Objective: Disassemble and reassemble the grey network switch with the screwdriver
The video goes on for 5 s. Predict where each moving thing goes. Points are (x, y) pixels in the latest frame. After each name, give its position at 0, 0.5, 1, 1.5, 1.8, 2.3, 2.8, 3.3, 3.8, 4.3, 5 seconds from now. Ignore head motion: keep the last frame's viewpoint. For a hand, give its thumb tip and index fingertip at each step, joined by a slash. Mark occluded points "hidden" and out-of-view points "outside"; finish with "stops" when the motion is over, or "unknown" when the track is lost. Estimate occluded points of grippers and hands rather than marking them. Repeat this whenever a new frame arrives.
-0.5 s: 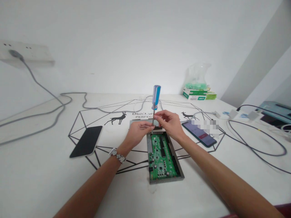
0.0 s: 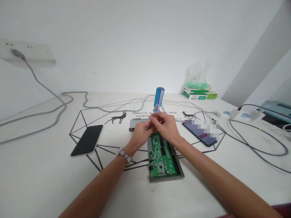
blue-handled screwdriver: (157, 106) (157, 104) (157, 103) (156, 103) (159, 103) (161, 104) (166, 101) (183, 117) (184, 119) (185, 119) (184, 124)
left hand: (159, 128)/(160, 128) (156, 127)/(155, 126) (158, 128)/(157, 128) (156, 127)/(153, 127) (152, 129)/(149, 133) (151, 135)/(145, 139) (150, 139)/(146, 140) (146, 142)/(146, 143) (151, 138)/(150, 139) (151, 134)/(150, 136) (153, 128)/(152, 129)
right hand: (152, 118)/(151, 120) (154, 118)/(153, 117) (153, 118)/(155, 118) (154, 119)/(153, 117) (152, 122)/(152, 121) (151, 123)/(153, 123) (156, 118)/(156, 122) (162, 129)/(168, 127) (165, 127)/(168, 126) (164, 126)/(167, 126) (168, 123)/(169, 126)

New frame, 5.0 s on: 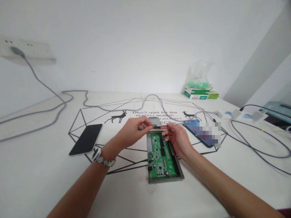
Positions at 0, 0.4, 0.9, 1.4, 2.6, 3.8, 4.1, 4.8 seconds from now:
blue-handled screwdriver: (184, 124) (183, 123) (183, 123) (183, 122) (183, 120) (166, 93) (168, 94) (154, 104)
green circuit board: (161, 156) (161, 156) (161, 156) (161, 156) (161, 158) (163, 151) stops
grey metal switch base tray: (164, 157) (164, 157) (164, 157) (164, 157) (163, 158) (163, 152) stops
left hand: (152, 128)/(152, 129) (137, 129)/(137, 130) (134, 133)/(136, 135) (135, 134)/(137, 134) (161, 131)/(159, 134) (149, 130)/(146, 133) (147, 130)/(147, 131) (151, 128)/(152, 129)
right hand: (168, 123)/(169, 126) (168, 123)/(169, 126) (167, 123)/(167, 128) (167, 123)/(168, 128) (168, 124)/(169, 127) (152, 109)/(155, 108) (154, 110)/(157, 107) (149, 119)/(149, 120)

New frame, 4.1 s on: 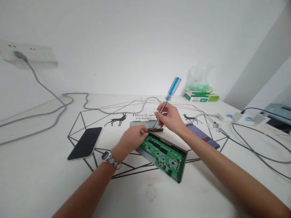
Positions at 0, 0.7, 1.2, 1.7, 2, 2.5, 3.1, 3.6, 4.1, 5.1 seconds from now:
blue-handled screwdriver: (168, 97) (155, 107) (155, 106) (159, 106) (156, 107) stops
green circuit board: (164, 154) (164, 156) (164, 156) (164, 156) (164, 156) (163, 160) stops
grey metal switch base tray: (163, 155) (163, 156) (163, 156) (163, 156) (163, 156) (162, 160) stops
left hand: (147, 134)/(148, 134) (151, 131)/(152, 133) (151, 133)/(152, 134) (145, 135)/(150, 137) (146, 136)/(150, 139) (146, 136)/(152, 139) (154, 130)/(158, 130) (155, 130)/(158, 127) (154, 129)/(156, 129) (154, 130)/(155, 129)
right hand: (154, 113)/(157, 111) (150, 123)/(150, 123) (151, 112)/(156, 114) (154, 111)/(158, 114) (152, 112)/(156, 115) (152, 112)/(156, 115) (156, 112)/(153, 112) (154, 111)/(157, 113) (153, 118)/(154, 120) (155, 119)/(156, 116)

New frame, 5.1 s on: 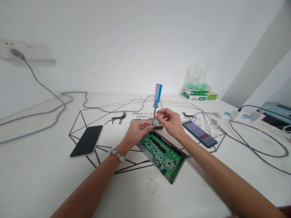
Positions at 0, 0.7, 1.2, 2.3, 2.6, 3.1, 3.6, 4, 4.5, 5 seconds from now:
blue-handled screwdriver: (156, 104) (157, 105) (157, 105) (158, 105) (157, 105) (163, 107) (179, 109) (179, 115) (179, 114) (182, 112)
left hand: (155, 127)/(155, 127) (157, 127)/(158, 130) (154, 128)/(154, 127) (157, 127)/(156, 128) (156, 129)/(155, 129) (146, 135)/(146, 136) (147, 136)/(149, 137) (148, 139)/(147, 137) (151, 139)/(149, 140) (151, 136)/(151, 137)
right hand: (155, 116)/(156, 114) (152, 117)/(151, 117) (153, 117)/(154, 117) (152, 117)/(153, 116) (154, 117)/(153, 117) (153, 122)/(153, 127) (162, 118)/(161, 118) (163, 120)/(165, 119) stops

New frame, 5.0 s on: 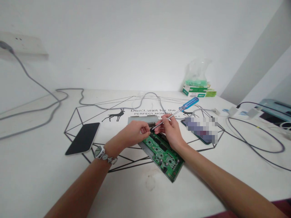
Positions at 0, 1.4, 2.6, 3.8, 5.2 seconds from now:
blue-handled screwdriver: (181, 109) (179, 114) (178, 112) (164, 125) (164, 123)
green circuit board: (162, 154) (162, 154) (162, 154) (157, 150) (152, 151)
left hand: (149, 133)/(148, 134) (134, 132)/(135, 134) (136, 131)/(136, 134) (144, 127)/(147, 129) (149, 119)/(146, 129)
right hand: (162, 115)/(164, 117) (164, 115)/(166, 119) (162, 117)/(164, 118) (168, 136)/(170, 137) (154, 144)/(159, 148)

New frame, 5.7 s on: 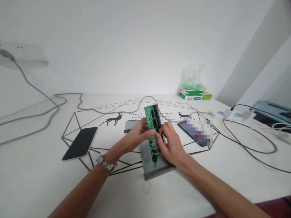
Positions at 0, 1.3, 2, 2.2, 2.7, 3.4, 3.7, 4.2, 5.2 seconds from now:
green circuit board: (153, 133) (149, 139) (149, 130) (149, 130) (151, 122) (150, 132) (148, 135) (156, 139) (155, 138)
left hand: (156, 131)/(157, 121) (148, 132)/(141, 105) (139, 128)/(139, 100) (140, 129)/(138, 99) (139, 129)/(144, 114) (122, 107)/(144, 113) (126, 108)/(142, 110) (142, 118)/(153, 112) (149, 118)/(149, 122)
right hand: (157, 135)/(158, 138) (151, 149)/(152, 142) (158, 132)/(165, 139) (158, 130)/(161, 137) (160, 127)/(160, 131) (159, 134)/(156, 126) (158, 134)/(157, 127) (153, 141)/(155, 135) (164, 133)/(167, 124)

